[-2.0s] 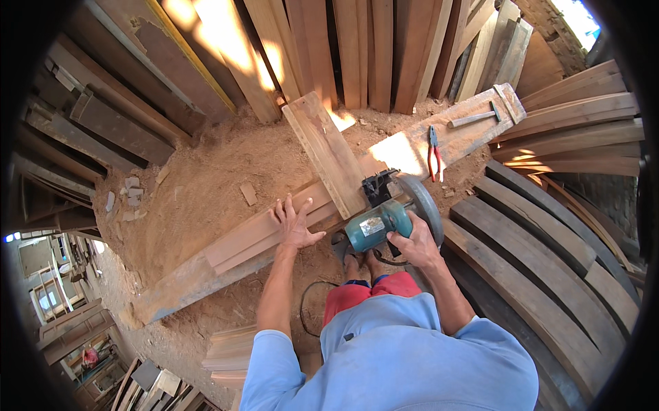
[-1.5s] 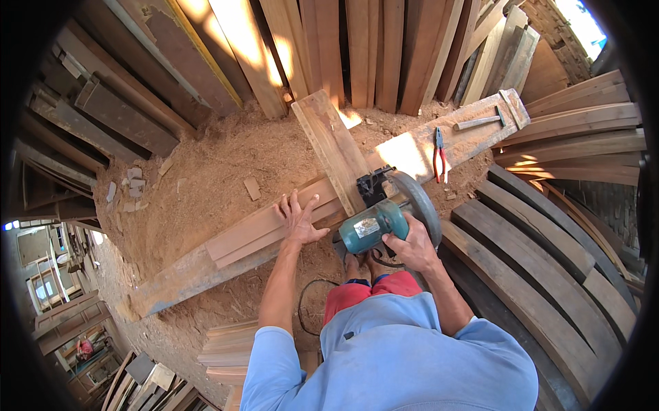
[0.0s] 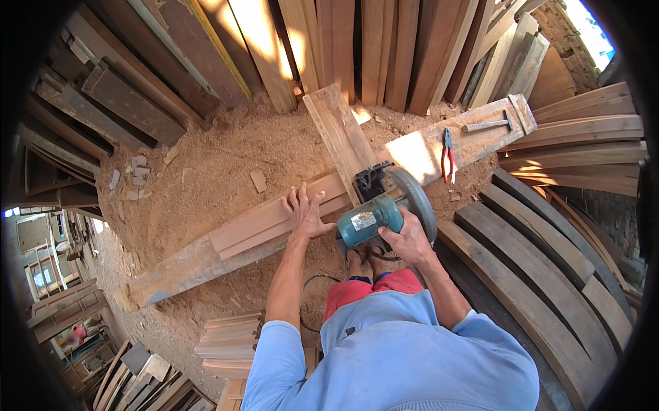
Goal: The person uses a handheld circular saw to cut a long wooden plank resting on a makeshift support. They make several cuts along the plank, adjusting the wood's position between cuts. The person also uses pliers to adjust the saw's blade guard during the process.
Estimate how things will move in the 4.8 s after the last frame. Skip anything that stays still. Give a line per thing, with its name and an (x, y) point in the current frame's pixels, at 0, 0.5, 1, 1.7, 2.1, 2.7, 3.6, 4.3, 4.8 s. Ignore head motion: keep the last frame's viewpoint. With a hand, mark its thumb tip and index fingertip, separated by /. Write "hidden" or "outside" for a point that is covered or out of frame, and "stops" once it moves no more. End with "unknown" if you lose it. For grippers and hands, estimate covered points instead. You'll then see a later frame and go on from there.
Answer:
teal circular saw: (382, 210) (377, 206) (373, 203) (369, 195) (367, 190) (365, 186) (411, 219) (415, 223) (415, 224)
right hand: (383, 229)/(386, 217) (376, 226)/(379, 214) (371, 223)/(374, 210) (366, 213)/(368, 199) (363, 208)/(366, 195) (360, 203)/(363, 188) (408, 242)/(411, 229) stops

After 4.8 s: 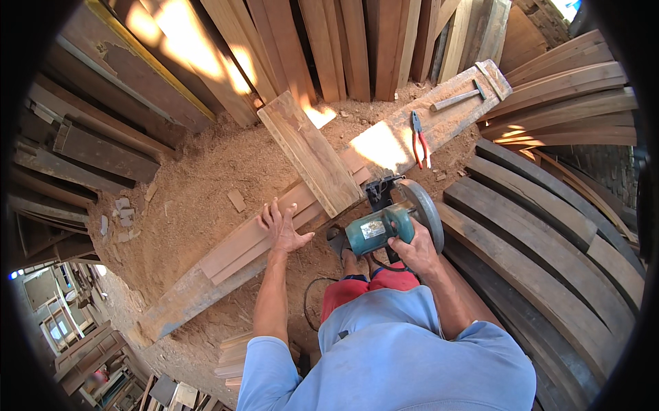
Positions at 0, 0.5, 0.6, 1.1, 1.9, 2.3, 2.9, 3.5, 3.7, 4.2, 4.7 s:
teal circular saw: (392, 220) (391, 220) (391, 220) (388, 216) (345, 205) (341, 203) (337, 198) (331, 191) (331, 189) (379, 220) (391, 219)
right hand: (392, 240)/(394, 227) (390, 240)/(392, 225) (390, 240)/(391, 225) (388, 243)/(390, 229) (345, 229)/(348, 214) (340, 228)/(342, 214) (335, 220)/(335, 204) (328, 212)/(330, 198) (326, 211)/(330, 197) (381, 246)/(381, 228) (392, 240)/(393, 227)

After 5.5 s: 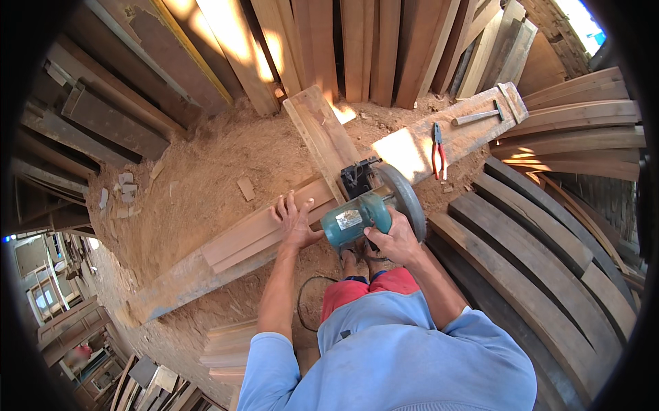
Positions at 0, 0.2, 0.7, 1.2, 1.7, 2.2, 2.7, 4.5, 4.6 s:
teal circular saw: (372, 208) (367, 207) (360, 200) (352, 188) (347, 176) (342, 164) (366, 158) (409, 226) (409, 225)
left hand: (323, 233)/(310, 202) (323, 231)/(312, 202) (318, 229)/(311, 202) (321, 232)/(312, 199) (320, 234)/(307, 197) (321, 237)/(310, 200) (320, 234)/(310, 200) (318, 248)/(309, 212) (318, 247)/(309, 212)
right hand: (369, 232)/(371, 216) (362, 232)/(365, 216) (354, 224)/(357, 211) (346, 209)/(351, 196) (340, 195)/(345, 184) (331, 179)/(337, 170) (359, 176)/(366, 154) (406, 234)/(408, 228) (406, 234)/(408, 229)

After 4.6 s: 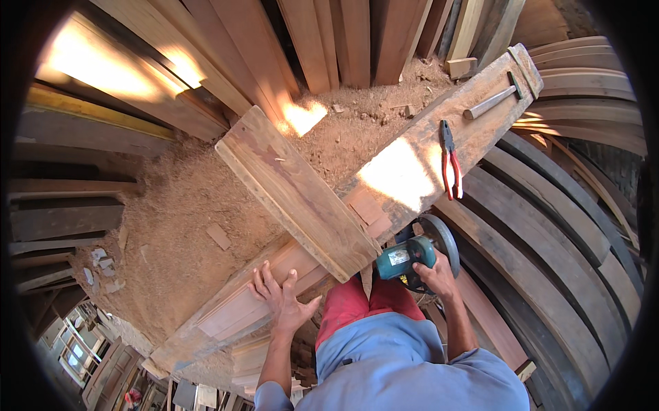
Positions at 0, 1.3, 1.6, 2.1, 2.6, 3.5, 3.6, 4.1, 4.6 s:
teal circular saw: (418, 254) (441, 263) (455, 271) (446, 292) (430, 282) (405, 266) (402, 267) (394, 277) (408, 284)
red-handled pliers: (449, 155) (449, 155) (449, 155) (449, 155) (449, 155) (448, 157) (436, 147) (444, 170) (475, 337)
left hand: (316, 299)/(295, 271) (296, 294)/(306, 269) (308, 296)/(299, 267) (395, 305)/(381, 278) (403, 282)/(412, 279) (383, 278)/(384, 281) (381, 281)/(381, 283) (372, 290)/(372, 293) (377, 300)/(377, 300)
right hand: (416, 267)/(417, 256) (438, 275)/(439, 264) (450, 284)/(451, 269) (438, 304)/(444, 284) (406, 311)/(409, 292) (444, 207)/(450, 191) (434, 191)/(441, 167) (448, 193)/(444, 178) (460, 357)/(462, 345)

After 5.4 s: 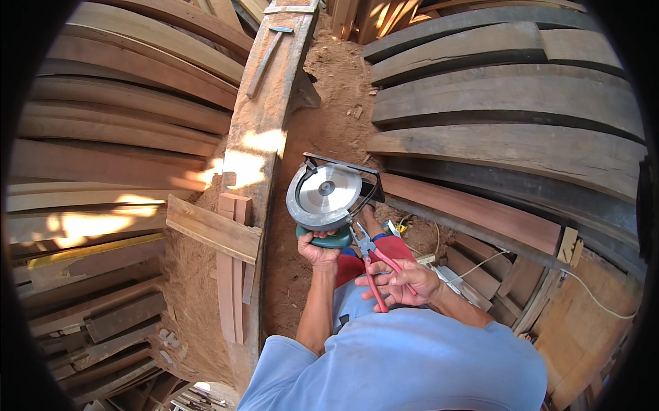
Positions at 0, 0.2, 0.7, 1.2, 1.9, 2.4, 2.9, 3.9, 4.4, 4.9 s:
teal circular saw: (328, 198) (328, 197) (330, 201) (327, 200) (324, 202) (326, 199) (321, 212) (324, 193) stops
red-handled pliers: (375, 259) (374, 253) (371, 251) (370, 252) (364, 253) (371, 255) (432, 215) (392, 256) (375, 256) (372, 254)
left hand: (309, 235)/(310, 233) (309, 233)/(310, 232) (308, 236)/(310, 234) (305, 237)/(307, 235) (305, 240)/(306, 238) (305, 239)/(306, 236) (294, 246)/(305, 224) (303, 233)/(309, 215) (301, 231)/(303, 217) (301, 234)/(303, 218)
right hand: (395, 278)/(369, 270) (394, 273)/(370, 266) (388, 278)/(381, 269) (383, 285)/(380, 277) (387, 280)/(379, 271) (385, 290)/(375, 281) (437, 257)/(426, 245) (416, 289)/(391, 280) (397, 286)/(373, 281) (386, 294)/(374, 287)

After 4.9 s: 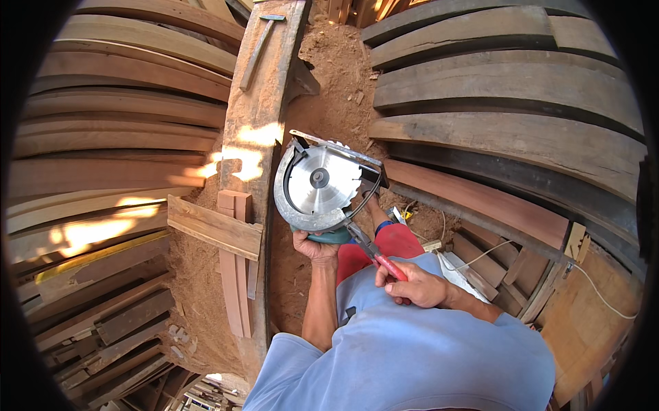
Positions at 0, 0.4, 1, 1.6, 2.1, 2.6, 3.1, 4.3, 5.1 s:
teal circular saw: (320, 186) (318, 194) (324, 196) (326, 194) (326, 194) (330, 192) (332, 196) stops
red-handled pliers: (375, 254) (428, 221) (422, 210) (430, 200) (434, 206) (394, 247) (388, 250) stops
left hand: (302, 230)/(304, 213) (298, 229)/(304, 208) (298, 230)/(308, 211) (297, 229)/(309, 208) (298, 230)/(308, 208) (308, 233)/(308, 231) (309, 236)/(311, 233) stops
right hand: (389, 294)/(378, 286) (435, 263)/(419, 241) (437, 245)/(422, 233) (442, 237)/(429, 227) (446, 241)/(434, 232) (413, 279)/(402, 271) (405, 278)/(399, 277) (398, 272)/(384, 267) (400, 272)/(396, 268)

